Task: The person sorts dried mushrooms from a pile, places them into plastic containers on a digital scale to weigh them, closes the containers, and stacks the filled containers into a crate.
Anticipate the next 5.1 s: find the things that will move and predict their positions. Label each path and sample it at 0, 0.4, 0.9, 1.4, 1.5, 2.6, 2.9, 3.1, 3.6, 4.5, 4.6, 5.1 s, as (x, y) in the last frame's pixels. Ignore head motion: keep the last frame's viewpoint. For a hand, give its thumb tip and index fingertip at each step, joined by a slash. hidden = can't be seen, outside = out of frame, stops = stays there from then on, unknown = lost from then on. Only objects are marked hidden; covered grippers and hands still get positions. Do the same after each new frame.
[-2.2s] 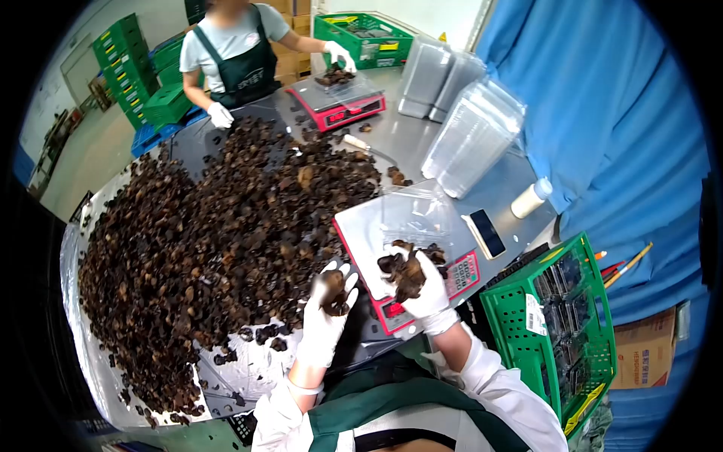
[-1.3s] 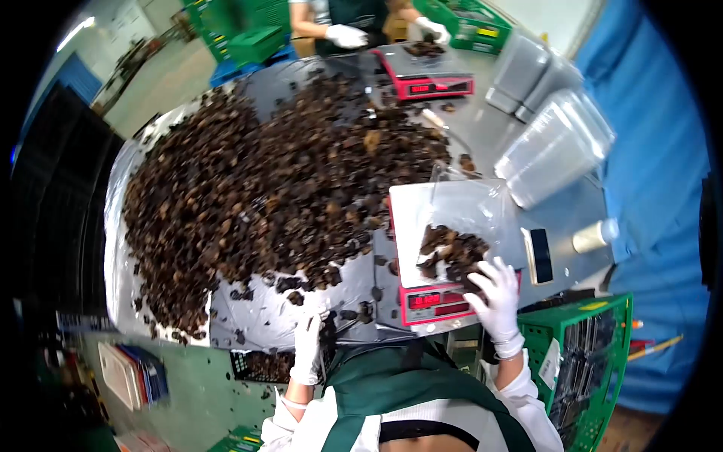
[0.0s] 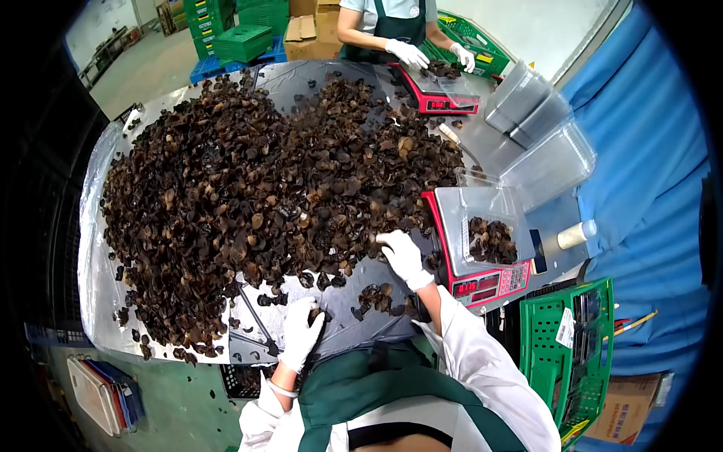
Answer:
handful of dried mushrooms: hidden hidden hidden hidden hidden (379, 283) (379, 283) (366, 279) (392, 265) (485, 241) stops
left hand: (321, 317)/(315, 309) (328, 298)/(320, 280) (370, 310)/(354, 275) (354, 311)/(356, 292) (352, 307)/(354, 292) (365, 306)/(368, 288) (362, 289)/(361, 282) (349, 267)/(357, 262) (373, 250)/(384, 250) (493, 233)/(495, 221) (488, 233)/(487, 221) (419, 259)/(417, 249)
right hand: (383, 249)/(379, 239) (395, 249)/(391, 238) (378, 275)/(375, 252) (364, 311)/(354, 286) (368, 301)/(357, 286) (384, 320)/(381, 279) (394, 285)/(391, 274) (402, 267)/(395, 263) (419, 250)/(407, 240) (517, 240)/(518, 225) (531, 233)/(530, 221) (528, 215)/(531, 201)

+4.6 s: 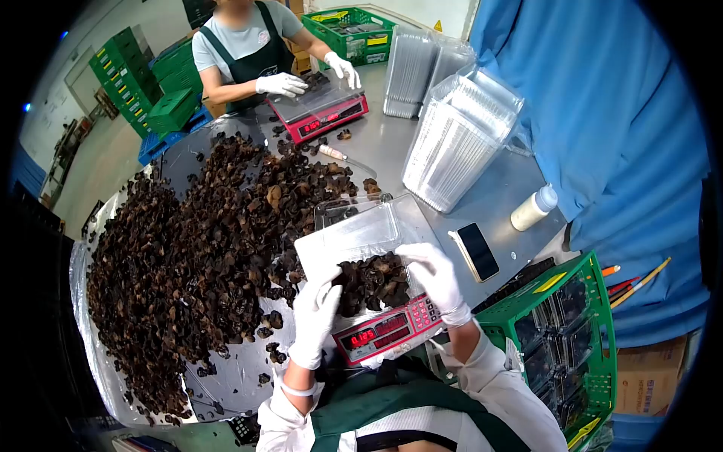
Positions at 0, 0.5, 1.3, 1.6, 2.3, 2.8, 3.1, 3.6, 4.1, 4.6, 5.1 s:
clear plastic clamshell container: (365, 260) (365, 260) (365, 260) (365, 260) (365, 260) (365, 260) (365, 260) (365, 260) (365, 260) (365, 260) (365, 278)
dark dried mushroom piece: hidden hidden hidden hidden (350, 318) (206, 416) hidden hidden hidden hidden hidden
few dried mushroom pieces: hidden hidden hidden hidden hidden (307, 356) (307, 356) (301, 354) (342, 323) hidden hidden
left hand: (338, 289)/(336, 273) (278, 329)/(275, 320) (325, 318)/(312, 295) (319, 323)/(313, 305) (337, 311)/(340, 302) (201, 420)/(201, 417) (233, 405)/(225, 400) (283, 363)/(277, 362) (284, 331)/(280, 327) (305, 300)/(300, 287) (323, 317)/(327, 303)
right hand: (409, 267)/(403, 252) (411, 237)/(414, 215) (397, 301)/(401, 290) (407, 285)/(408, 281) (406, 280)/(393, 278) (409, 269)/(406, 260) (400, 264)/(396, 258) (317, 365)/(305, 355) (344, 331)/(335, 317) (427, 271)/(425, 252) (407, 246)/(404, 228)

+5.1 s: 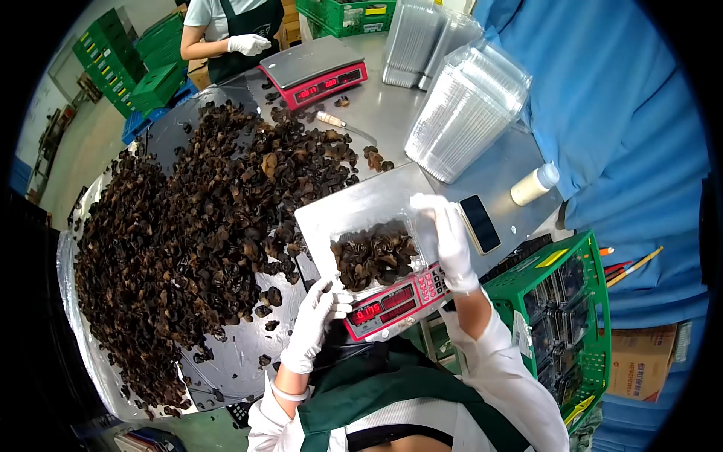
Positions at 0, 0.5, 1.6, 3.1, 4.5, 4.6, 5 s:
clear plastic clamshell container: (374, 249) (372, 252) (602, 310) hidden hidden hidden hidden
clear plastic clamshell container: hidden hidden hidden (443, 139) (378, 238) stops
left hand: (330, 292)/(332, 277) (342, 294)/(339, 288) (380, 284)/(375, 268) (229, 370)/(230, 364) (240, 327)/(226, 311) (252, 339)/(243, 321) (229, 360)/(225, 351)
right hand: (423, 214)/(419, 196) (420, 268)/(411, 272) (600, 332)/(630, 314) (443, 188)/(451, 188) (244, 302)/(223, 280) (260, 320)/(240, 304) (293, 350)/(290, 344)

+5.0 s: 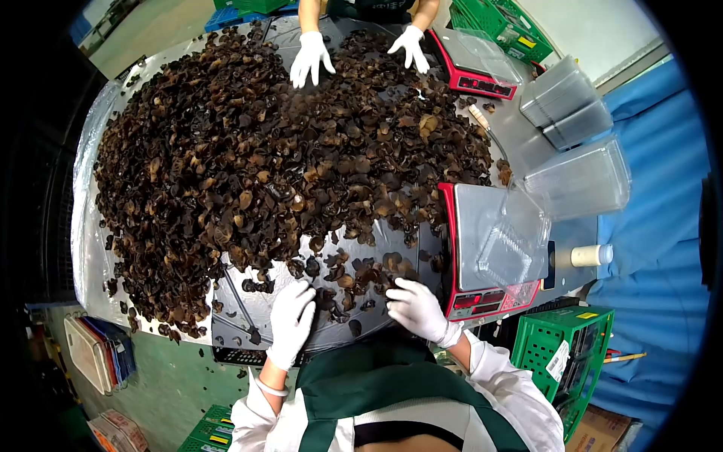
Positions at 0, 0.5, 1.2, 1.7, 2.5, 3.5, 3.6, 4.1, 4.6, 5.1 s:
left hand: (313, 304)/(313, 293) (330, 269)/(330, 255) (239, 354)/(244, 351) (319, 310)/(321, 286) (332, 325)/(328, 310) (312, 331)/(312, 323) (304, 332)/(305, 324) (212, 359)/(202, 346) (340, 269)/(344, 251) (340, 265)/(338, 249)
right hand: (392, 314)/(391, 307) (368, 243)/(364, 236) (383, 319)/(382, 304) (349, 270)/(347, 263) (356, 305)/(350, 289) (345, 265)/(345, 255) (354, 241)/(348, 228) (336, 277)/(325, 269) (356, 222)/(351, 206) (387, 226)/(387, 208)

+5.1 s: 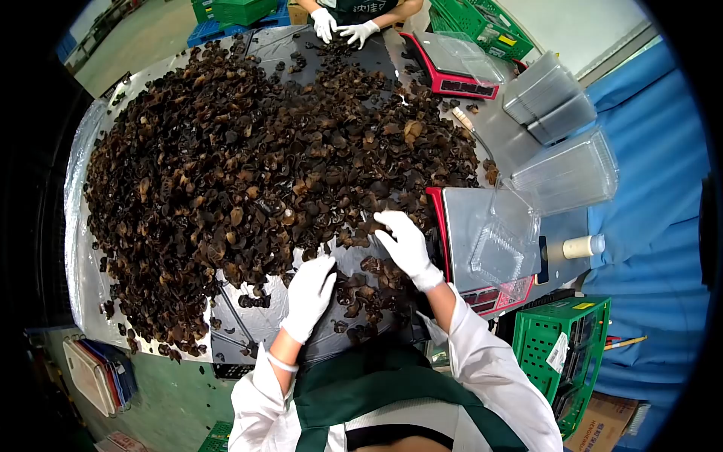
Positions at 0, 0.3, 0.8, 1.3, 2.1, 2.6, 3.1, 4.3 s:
handful of dried mushrooms: (371, 293) (371, 293) (371, 293) (371, 293) (389, 276) (364, 295) (365, 296) (372, 304)
left hand: (334, 276)/(331, 260) (354, 309)/(358, 289) (342, 282)/(339, 274) (361, 289)/(360, 269) (335, 297)/(338, 290) (361, 308)/(348, 274) (347, 292)/(355, 289) (365, 328)/(354, 290)
right hand: (378, 234)/(377, 216) (378, 281)/(361, 270) (397, 271)/(396, 255) (393, 255)/(384, 244) (409, 255)/(397, 235) (386, 286)/(364, 267) (386, 293)/(368, 276) (387, 306)/(385, 278)

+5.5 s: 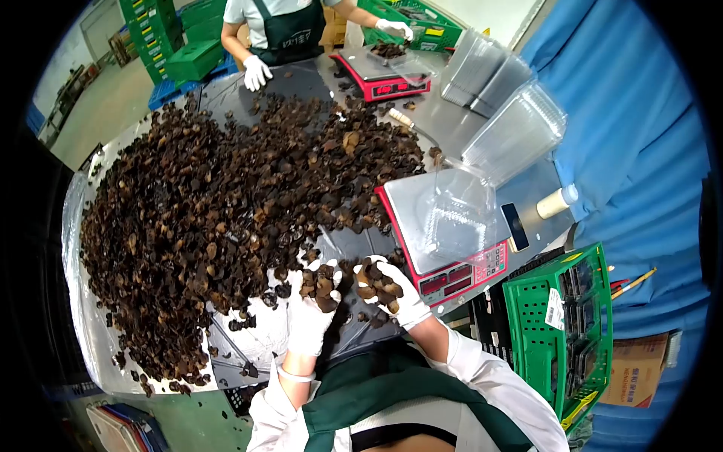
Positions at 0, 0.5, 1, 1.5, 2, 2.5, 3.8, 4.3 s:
handful of dried mushrooms: (350, 285) (454, 226) (463, 230) stops
left hand: (291, 273)/(311, 261) (422, 205)/(429, 201) (439, 212)/(437, 208) (292, 338)/(295, 338) (332, 343)/(327, 338) (345, 323)/(341, 318) (293, 292)/(293, 284) (293, 276)/(305, 266)
right hand: (380, 265)/(366, 260) (490, 208)/(480, 203) (499, 207)/(491, 198) (487, 239)/(483, 233) (379, 327)/(370, 311) (361, 285)/(357, 275) (331, 268)/(320, 271) (383, 252)/(363, 245)

